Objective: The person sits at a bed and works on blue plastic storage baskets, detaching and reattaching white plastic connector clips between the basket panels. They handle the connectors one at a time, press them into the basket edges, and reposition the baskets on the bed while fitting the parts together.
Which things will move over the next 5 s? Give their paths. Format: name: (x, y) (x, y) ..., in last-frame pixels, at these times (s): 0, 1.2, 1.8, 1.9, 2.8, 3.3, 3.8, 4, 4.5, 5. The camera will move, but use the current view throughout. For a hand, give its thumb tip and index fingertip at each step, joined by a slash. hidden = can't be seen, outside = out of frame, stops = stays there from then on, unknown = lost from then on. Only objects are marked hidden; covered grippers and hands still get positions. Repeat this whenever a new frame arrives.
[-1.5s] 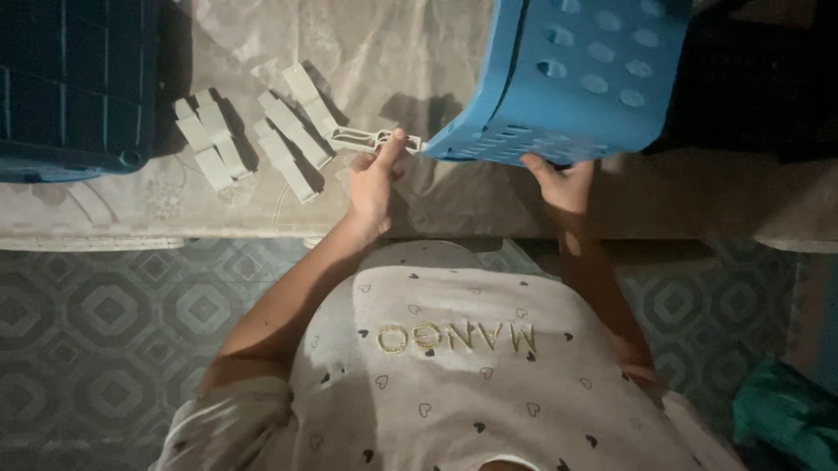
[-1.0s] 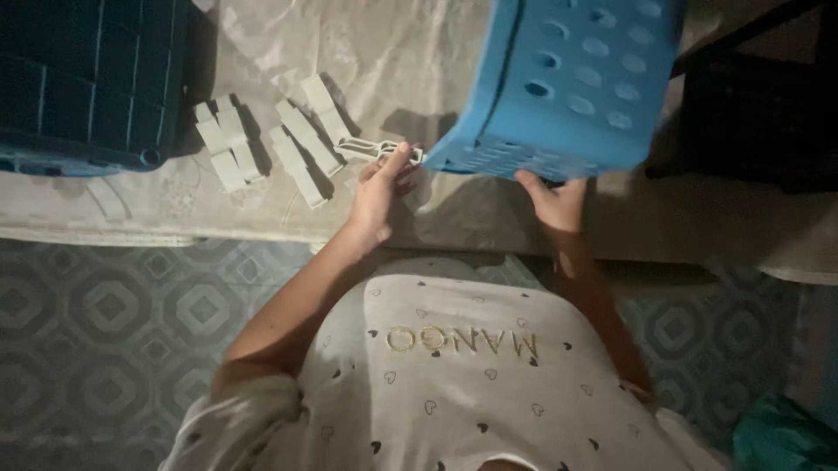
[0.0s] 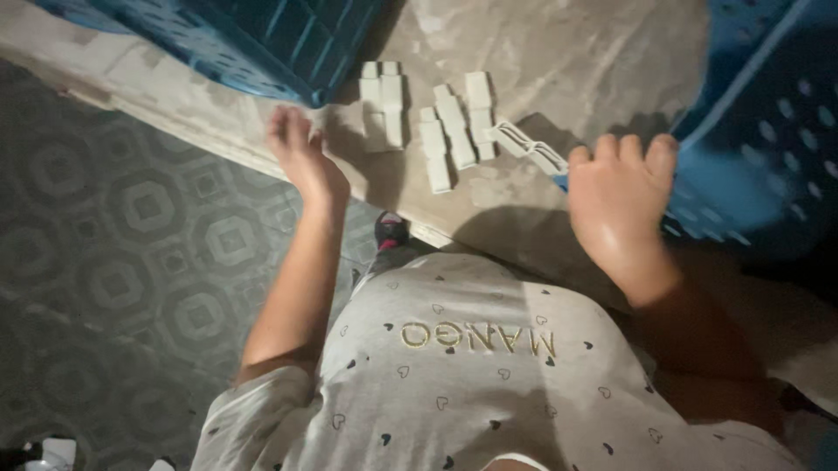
blue perforated plastic basket: (766, 144) (751, 146) (784, 161) (775, 159) (793, 173) (796, 164) (788, 154) (790, 160) (792, 161) (761, 156)
blue perforated plastic basket: (255, 39) (314, 15) (495, 50) (495, 49) (488, 51) (403, 18) (419, 12) (429, 16) (415, 4) outside
white plastic connector clip: (530, 148) (545, 194) (563, 197) (562, 195) (555, 155) (546, 153) (534, 166) (533, 171) (531, 170) (525, 167)
left hand: (289, 116)/(280, 103) (305, 64)/(279, 42) (433, 79)/(406, 40) (438, 78)/(412, 44) (430, 67)/(409, 32) (369, 50)/(332, 10) (377, 50)/(353, 12) (383, 53)/(359, 16) (371, 53)/(349, 18) (290, 40)/(265, 17)
right hand: (589, 170)/(596, 178) (542, 190)/(569, 170) (616, 196)/(638, 177) (623, 231)/(634, 184) (663, 188)/(684, 173) (639, 186)/(660, 169) (630, 203)/(648, 184) (617, 208)/(635, 183) (610, 204)/(626, 181) (600, 182)/(610, 170)

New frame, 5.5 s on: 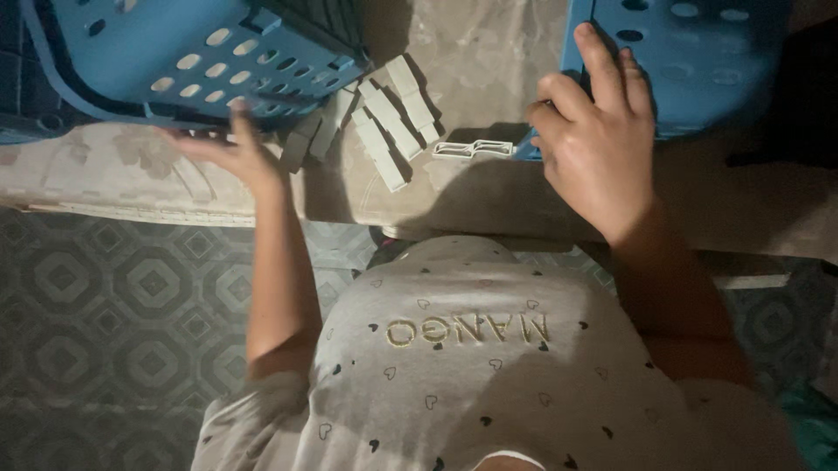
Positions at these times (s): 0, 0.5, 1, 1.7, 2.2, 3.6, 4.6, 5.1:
blue perforated plastic basket: (674, 65) (667, 80) (660, 78) (633, 58) (680, 66) (688, 80) (651, 83) (654, 85)
blue perforated plastic basket: (190, 63) (227, 80) stops
white plastic connector clip: (473, 150) (469, 148) (475, 143) (499, 151) (522, 157) (499, 171) stops
left hand: (240, 101)/(153, 120) (502, 174)/(512, 132) (489, 173)/(489, 152) (488, 155)/(458, 157) (480, 168)/(471, 118) (481, 185)/(467, 183) (476, 175)/(481, 134) (403, 116)/(405, 97)
right hand: (546, 129)/(539, 124) (544, 134)/(535, 123) (564, 142)/(590, 58) (560, 130)/(562, 71) (601, 132)/(632, 53) (613, 145)/(657, 62) (564, 163)/(586, 89) (573, 158)/(593, 83)

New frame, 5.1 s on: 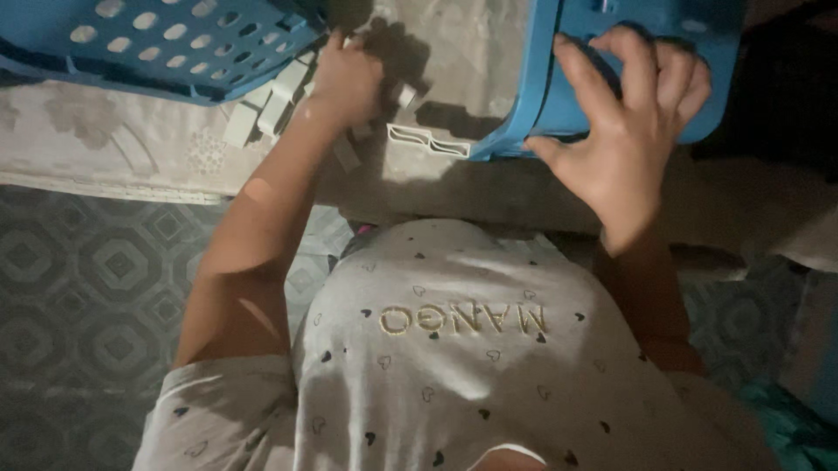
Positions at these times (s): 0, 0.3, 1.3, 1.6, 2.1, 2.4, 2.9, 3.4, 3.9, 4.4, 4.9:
blue perforated plastic basket: (622, 72) (625, 71) (624, 67) (625, 65) (628, 62) (643, 58) (644, 55) (638, 50) (624, 50) (605, 46) (678, 22)
blue perforated plastic basket: (157, 42) (157, 42) (157, 42) (157, 42) (157, 42) (157, 42) (157, 42) (157, 42) (157, 42) (157, 42) outside
white plastic connector clip: (429, 141) (429, 141) (429, 141) (429, 141) (429, 141) (429, 141) (429, 141) (429, 141) (429, 141) (432, 154) (438, 118)
white plastic connector clip: (390, 89) (414, 63) (419, 79) (430, 105) (451, 123) (462, 131) (469, 133) (488, 132) (444, 121) (436, 130) (474, 99)
left hand: (379, 99)/(381, 79) (426, 93)/(415, 48) (425, 102)/(425, 65) (433, 120)/(438, 93) (439, 142)/(450, 120) (447, 150)/(457, 128) (445, 154)/(453, 133) (464, 154)/(480, 128) (368, 35)/(450, 49) (362, 77)/(363, 43) (78, 46)/(110, 10)
right hand: (541, 147)/(560, 67) (540, 146)/(561, 63) (540, 140)/(563, 56) (539, 141)/(562, 54) (543, 145)/(564, 60) (548, 135)/(586, 52) (557, 142)/(582, 56) (557, 140)/(574, 60) (535, 137)/(554, 65) (528, 141)/(537, 74) (565, 128)/(608, 43)

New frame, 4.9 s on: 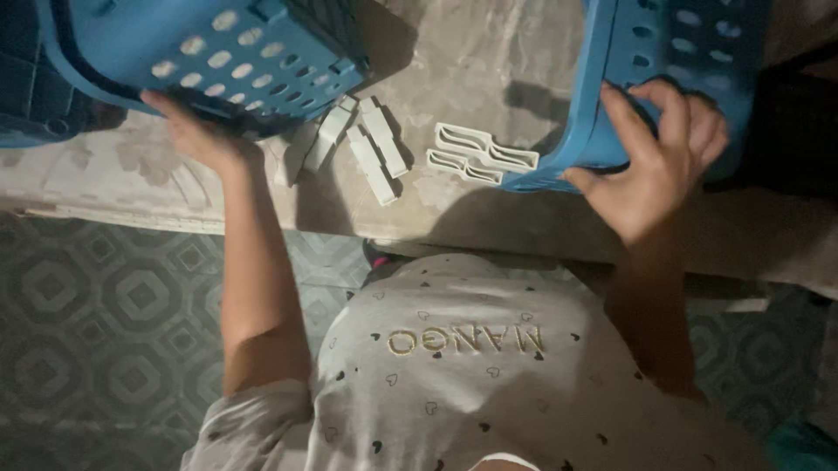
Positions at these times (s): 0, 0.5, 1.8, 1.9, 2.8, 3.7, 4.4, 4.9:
blue perforated plastic basket: (661, 89) (710, 103) (674, 111) (679, 109) (689, 110) (735, 188) stops
blue perforated plastic basket: (209, 63) (391, 53) (311, 88) (307, 82) (294, 125) (387, 181) (454, 133) (422, 161)
white plastic connector clip: (465, 167) (515, 166) (494, 166) (501, 158) (515, 196) hidden hidden (613, 228)
white plastic connector clip: (487, 147) (564, 147) (534, 140) (555, 132) (535, 179) hidden hidden hidden
left hand: (147, 100)/(174, 69) (306, 95)/(318, 81) (222, 143)/(244, 110) (218, 145)/(246, 97) (44, 140)/(56, 70) (148, 45)/outside (248, 104)/(258, 57) (241, 33)/outside
right hand: (568, 172)/(604, 103) (648, 187)/(707, 128) (612, 177)/(659, 107) (630, 174)/(683, 115) (608, 186)/(644, 126) (567, 111)/(575, 52) (738, 88)/(787, 87) (631, 127)/(679, 80)

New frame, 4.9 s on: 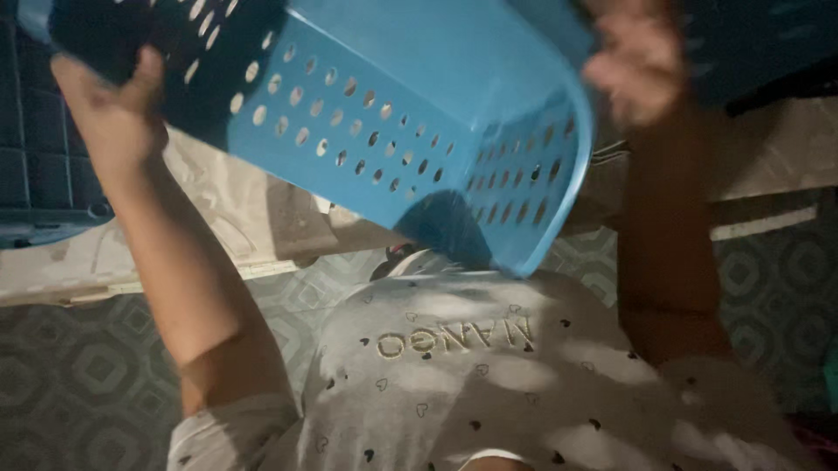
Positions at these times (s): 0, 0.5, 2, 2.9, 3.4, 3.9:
blue perforated plastic basket: (753, 46) (753, 46) outside outside outside outside
blue perforated plastic basket: (360, 111) (478, 131) (568, 142) (556, 79) (550, 68) hidden
white plastic connector clip: (608, 153) hidden (696, 177) (766, 128) (777, 125) (766, 131)
white plastic connector clip: hidden hidden (776, 144) (817, 106) (836, 97) (823, 110)
left hand: (155, 47)/(94, 15) (351, 6)/outside (582, 183)/(586, 177) (639, 118)/(644, 74) (579, 136)/(570, 113) unknown
right hand: (598, 33)/outside (585, 124)/(604, 59) (785, 167)/(830, 148) (827, 120)/outside (837, 119)/outside (832, 126)/outside

